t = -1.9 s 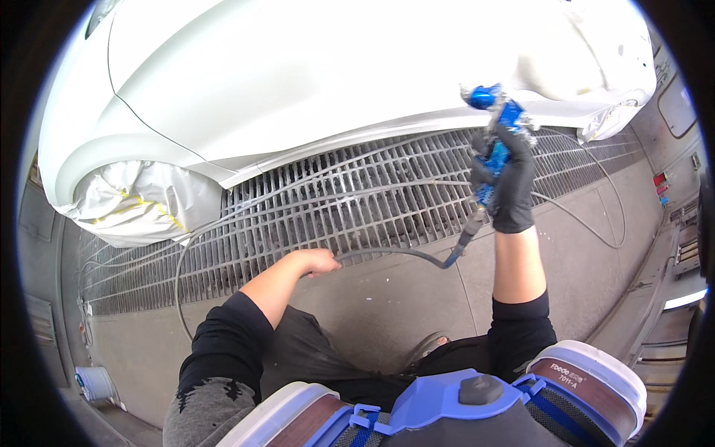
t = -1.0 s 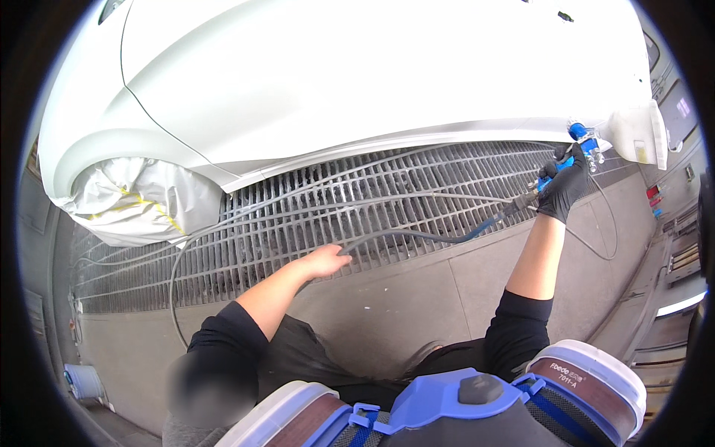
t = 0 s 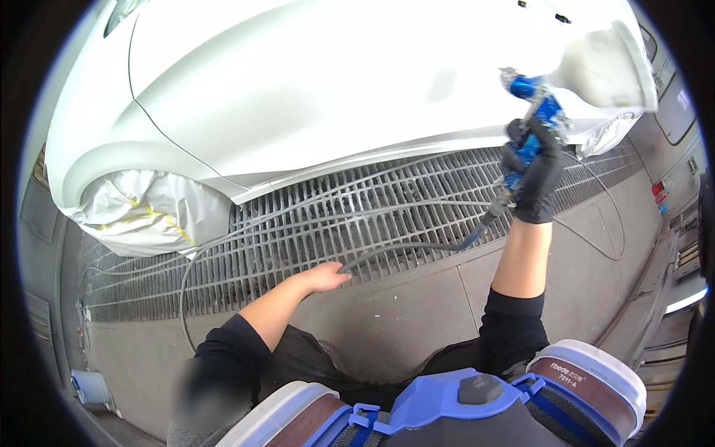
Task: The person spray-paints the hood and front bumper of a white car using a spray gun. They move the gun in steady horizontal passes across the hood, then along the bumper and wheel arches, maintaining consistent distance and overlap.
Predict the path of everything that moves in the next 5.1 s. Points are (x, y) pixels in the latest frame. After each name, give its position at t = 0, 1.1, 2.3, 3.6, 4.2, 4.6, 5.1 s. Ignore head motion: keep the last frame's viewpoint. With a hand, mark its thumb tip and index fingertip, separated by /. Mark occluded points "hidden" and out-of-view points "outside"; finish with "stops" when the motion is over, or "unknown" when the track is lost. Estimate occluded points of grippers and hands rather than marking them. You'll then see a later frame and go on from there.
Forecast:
blue spray gun with white paint cup: (546, 108) (518, 45) (557, 138) (459, 210) (506, 192) (508, 191) (522, 185)
long grey air hose: (402, 245) (410, 230) (438, 259) (389, 281) (426, 238) (444, 241) (488, 247)
left hand: (349, 278)/(340, 281) (360, 266)/(351, 271) (370, 277)/(356, 281) (328, 275)/(314, 277) (360, 268)/(350, 273) (376, 260)/(375, 253) (449, 262)/(441, 256)
right hand: (534, 121)/(524, 126) (504, 64)/(497, 73) (544, 147)/(534, 156) (454, 218)/(450, 226) (496, 199)/(491, 197) (496, 201)/(494, 203) (509, 201)/(510, 195)

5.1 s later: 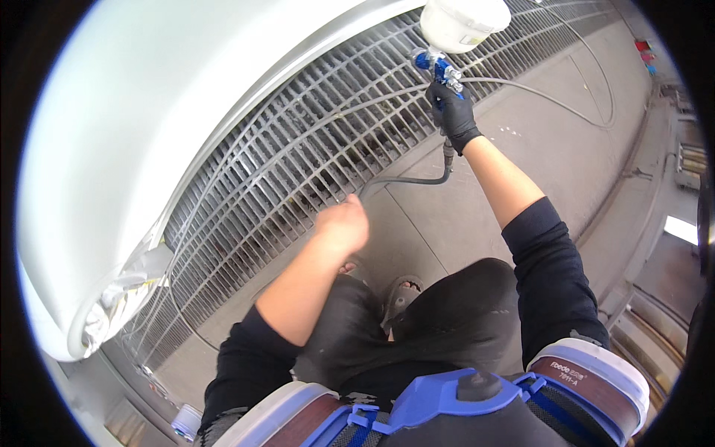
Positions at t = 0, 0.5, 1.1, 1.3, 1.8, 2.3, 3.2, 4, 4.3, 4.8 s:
blue spray gun with white paint cup: (441, 69) (472, 68) (391, 80) (453, 53) (463, 54) (358, 115) (504, 46) (386, 72) (499, 36) (538, 43)
long grey air hose: (402, 180) (371, 142) (356, 176) (384, 144) (393, 156) (373, 208) (403, 146) (377, 187) (410, 152) (421, 148)
left hand: (351, 221)/(344, 210) (333, 184)/(316, 191) (326, 216)/(314, 220) (348, 194)/(335, 202) (344, 188)/(332, 194) (325, 217)/(310, 217) (348, 183)/(338, 186) (334, 209)/(319, 215) (354, 183)/(340, 184) (358, 180)/(346, 185)
right hand: (427, 96)/(425, 88) (451, 75)/(446, 79) (383, 108)/(377, 100) (443, 63)/(437, 65) (453, 64)/(447, 73) (365, 138)/(361, 139) (494, 55)/(485, 59) (385, 120)/(374, 110) (475, 70)/(474, 60) (513, 63)/(512, 60)

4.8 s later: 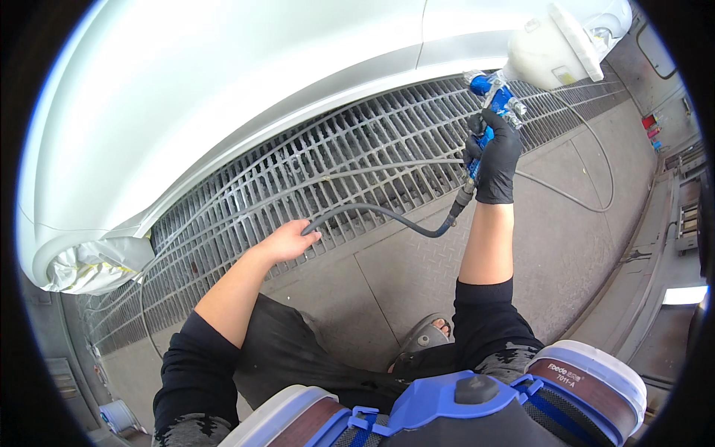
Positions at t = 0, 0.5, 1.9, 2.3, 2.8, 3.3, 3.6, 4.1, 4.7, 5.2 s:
blue spray gun with white paint cup: (500, 99) (368, 114) (506, 78) (298, 125) (462, 55) (546, 83) (501, 64) (354, 36) (570, 40) outside
long grey air hose: (378, 209) (348, 239) (386, 220) (327, 245) (356, 225) (379, 199) (367, 207) (362, 216) (388, 189) (349, 215)
left hand: (320, 235)/(310, 238) (309, 253)/(298, 251) (326, 241)/(316, 242) (311, 257)/(299, 255) (317, 242)/(307, 245) (321, 231)/(312, 237) (317, 235)/(309, 235) (326, 238)/(317, 239) (325, 227)/(318, 228) (315, 241)/(307, 243)
right hand: (475, 124)/(474, 120) (360, 155)/(347, 150) (490, 96)/(479, 110) (299, 186)/(284, 177) (514, 63)/(442, 65) (573, 97)/(526, 81) (543, 76)/(473, 73) (347, 73)/(356, 28) (603, 53)/(546, 40) outside/(384, 23)

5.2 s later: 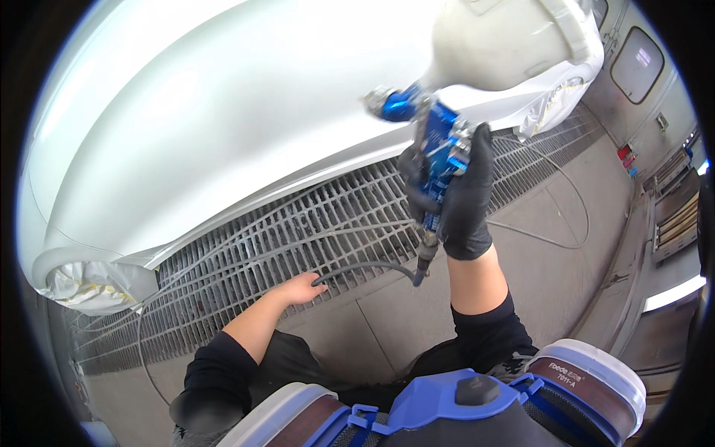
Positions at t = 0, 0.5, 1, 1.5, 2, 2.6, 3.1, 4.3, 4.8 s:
blue spray gun with white paint cup: (440, 123) (514, 80) (518, 57) (419, 21) (561, 36) (481, 12) outside outside hidden
long grey air hose: (369, 264) (394, 240) (402, 238) (392, 236) (425, 215) (401, 237) (399, 222) (415, 239) (442, 198)
left hand: (326, 288)/(318, 290) (337, 270)/(331, 276) (346, 271)/(341, 272) (345, 271)/(339, 274) (351, 269)/(351, 265) (347, 271)/(342, 272) (343, 271)/(342, 268) (346, 283)/(349, 273) (340, 280)/(346, 278)
right hand: (490, 120)/(418, 139) (546, 84)/(499, 83) (553, 57)/(503, 66) (469, 5)/(410, 39) (586, 37)/(544, 33) (528, 7)/(463, 23) outside unknown

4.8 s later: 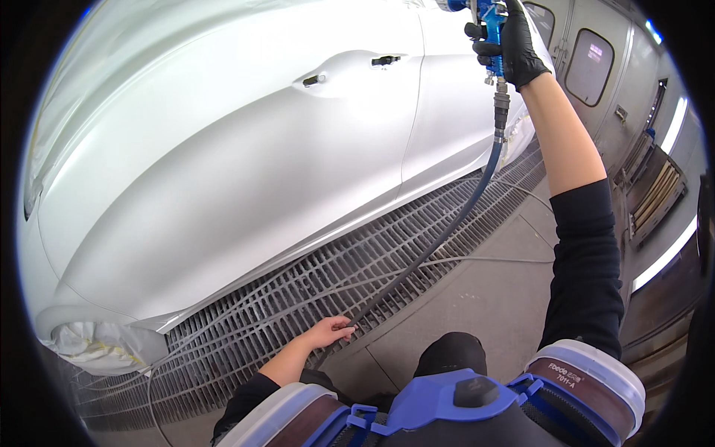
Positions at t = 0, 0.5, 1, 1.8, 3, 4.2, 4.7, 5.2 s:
blue spray gun with white paint cup: (489, 10) (523, 34) (533, 80) (356, 166) (472, 234) (421, 250) (453, 223) (491, 216)
long grey air hose: (433, 248) (447, 234) (448, 254) (388, 311) (387, 317) (402, 286) (436, 252) (468, 231)
left hand: (352, 330)/(356, 327) (355, 326)/(359, 324) (352, 328)/(346, 332) (355, 345)/(345, 345) (326, 340)/(314, 343) (350, 302)/(344, 308) (401, 280)/(398, 281) (414, 289)/(410, 290)
right hand: outside/(484, 4) (543, 23)/(512, 33) (550, 75)/(519, 83) (399, 136)/(346, 190) (482, 232)/(460, 245) (428, 251)/(417, 249) (460, 225)/(446, 228) (506, 210)/(495, 204)

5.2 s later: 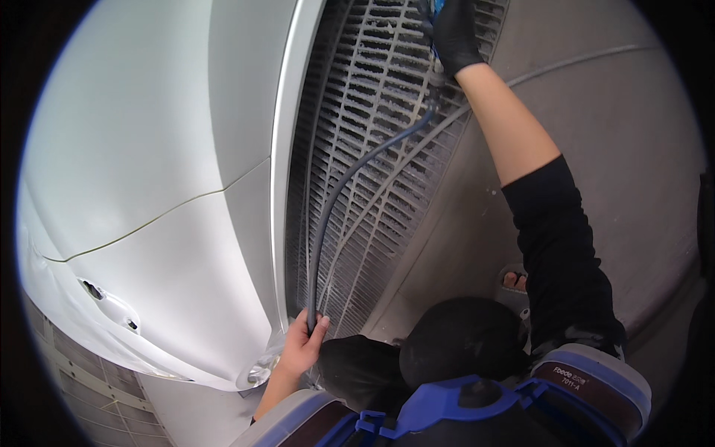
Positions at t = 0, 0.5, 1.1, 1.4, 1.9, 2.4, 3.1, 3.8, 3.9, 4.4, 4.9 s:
blue spray gun with white paint cup: (438, 9) outside (359, 88) (338, 115) (247, 1) (212, 216) (113, 72) (162, 255) (176, 272) hidden (82, 256)
long grey air hose: (346, 179) (365, 197) (328, 269) (317, 276) (289, 286) (297, 330) (308, 291) (399, 296) (408, 306) (426, 301) (413, 312)
left hand: (325, 321)/(319, 328) (342, 332)/(338, 316) (315, 341)/(312, 334) (315, 345)/(310, 336) (305, 339)/(303, 332) (309, 339)/(305, 331) (341, 305)/(336, 297) (421, 237)/(417, 223) (432, 244)/(428, 229) (442, 248)/(438, 225) (438, 246)/(433, 230)
right hand: outside outside (371, 61)/(362, 110) (336, 99)/(349, 124) outside/(296, 30) (170, 220)/(252, 223) unknown

